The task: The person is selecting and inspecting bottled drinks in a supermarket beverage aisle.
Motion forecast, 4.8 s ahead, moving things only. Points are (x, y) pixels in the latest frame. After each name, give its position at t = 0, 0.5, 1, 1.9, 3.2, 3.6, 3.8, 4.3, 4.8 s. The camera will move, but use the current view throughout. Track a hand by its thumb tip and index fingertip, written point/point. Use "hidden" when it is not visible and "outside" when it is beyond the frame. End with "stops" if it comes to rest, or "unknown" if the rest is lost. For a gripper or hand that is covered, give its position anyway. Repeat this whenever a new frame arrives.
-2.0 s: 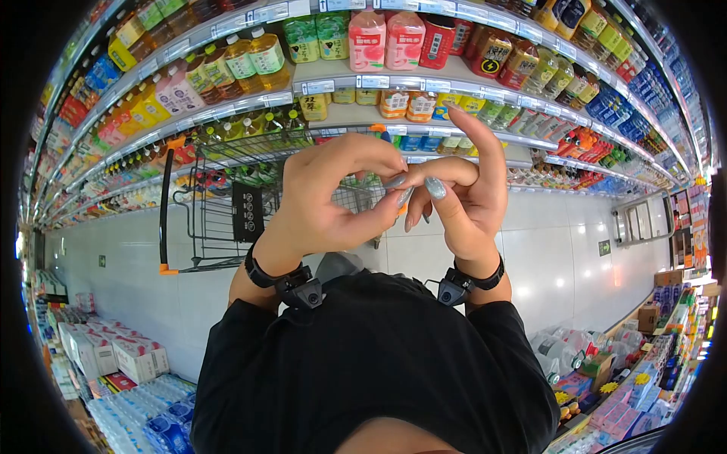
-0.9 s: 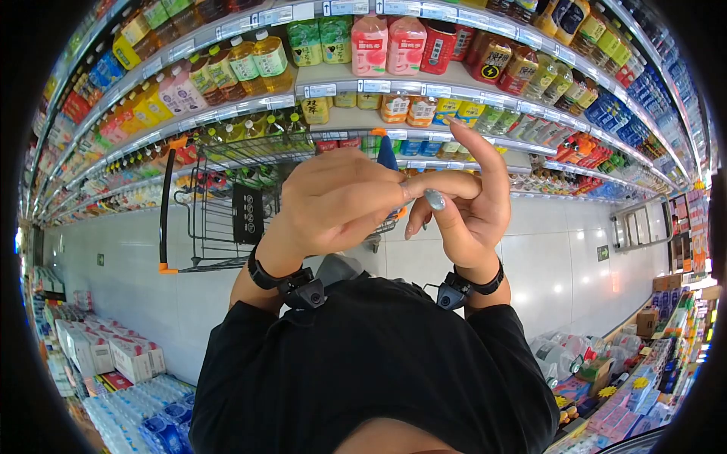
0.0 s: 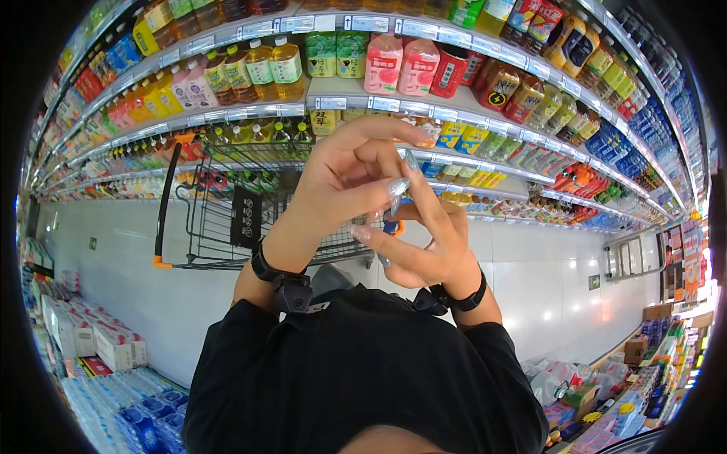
blue cloth: (385, 221) (385, 221) (385, 221) (385, 221) (385, 221) (365, 166) (368, 174) (374, 166) (362, 185)
left hand: (392, 186)/(414, 135) (387, 200)/(406, 180) (384, 194)/(401, 173) (361, 150)/(388, 117) (313, 241)/(298, 230) (292, 184)/(321, 161) unknown
right hand: (396, 241)/(365, 229) (385, 246)/(365, 233) (380, 249)/(367, 228) (448, 276)/(454, 147) (387, 224)/(400, 213) (383, 233)/(396, 221) (380, 234)/(394, 222) (371, 243)/(386, 225) (351, 244)/(364, 225)

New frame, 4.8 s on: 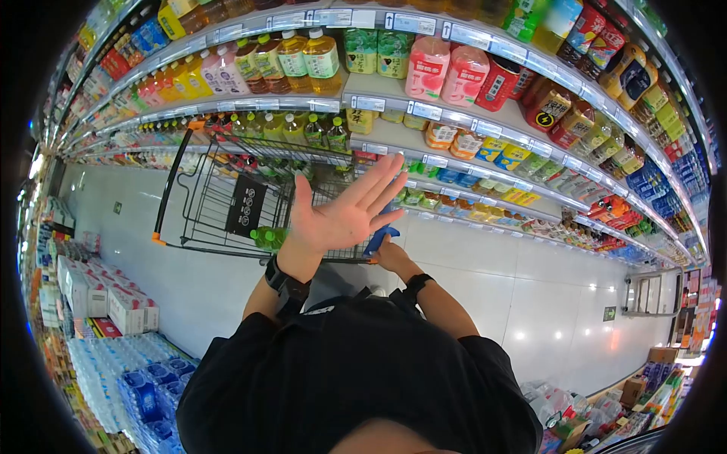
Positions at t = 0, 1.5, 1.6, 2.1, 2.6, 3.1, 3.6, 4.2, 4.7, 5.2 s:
blue cloth: (381, 237) (360, 174) (358, 174) (360, 183) (362, 184) (357, 186) (353, 176) (353, 171) (355, 171) (346, 175)
black wire shopping cart: (270, 197) (254, 192) (254, 191) (253, 194) (296, 167) (253, 191) stops
right hand: (373, 254)/(389, 235) (363, 192)/(373, 195) (358, 190)/(368, 195) (361, 199)/(364, 201) (367, 201)/(369, 201) (365, 198)/(367, 197) (368, 187)/(370, 186) (364, 207)/(358, 179) (361, 219)/(361, 185) (370, 204)/(369, 169)

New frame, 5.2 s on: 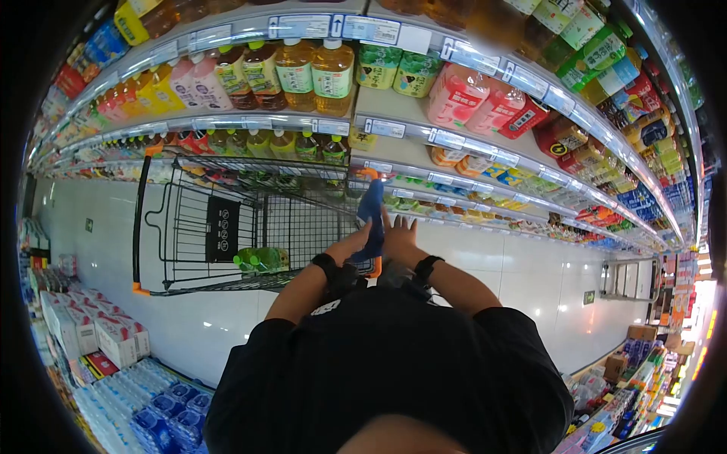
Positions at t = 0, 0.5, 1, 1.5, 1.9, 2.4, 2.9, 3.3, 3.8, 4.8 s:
green-label drink bottle with green cap: (377, 66) (377, 66) (376, 65) (377, 68) (375, 68) (380, 96) (407, 133) (413, 237) (398, 261) (327, 289)
left hand: (368, 216)/(370, 224) (328, 148)/(365, 139) (333, 136)/(368, 125) (336, 138)/(369, 130) (334, 119)/(368, 110) (338, 116)/(371, 112) (359, 142)/(394, 143) (400, 226)/(421, 235) (388, 262)/(405, 262) (305, 305)/(327, 297)
right hand: (388, 240)/(386, 203) (382, 60)/(389, 44) (386, 39)/(391, 27) (389, 38)/(396, 29) (378, 59)/(393, 43) (385, 128)/(390, 113) (416, 181)/(417, 175) (412, 271)/(414, 265) (412, 300)/(425, 289) (328, 320)/(341, 312)

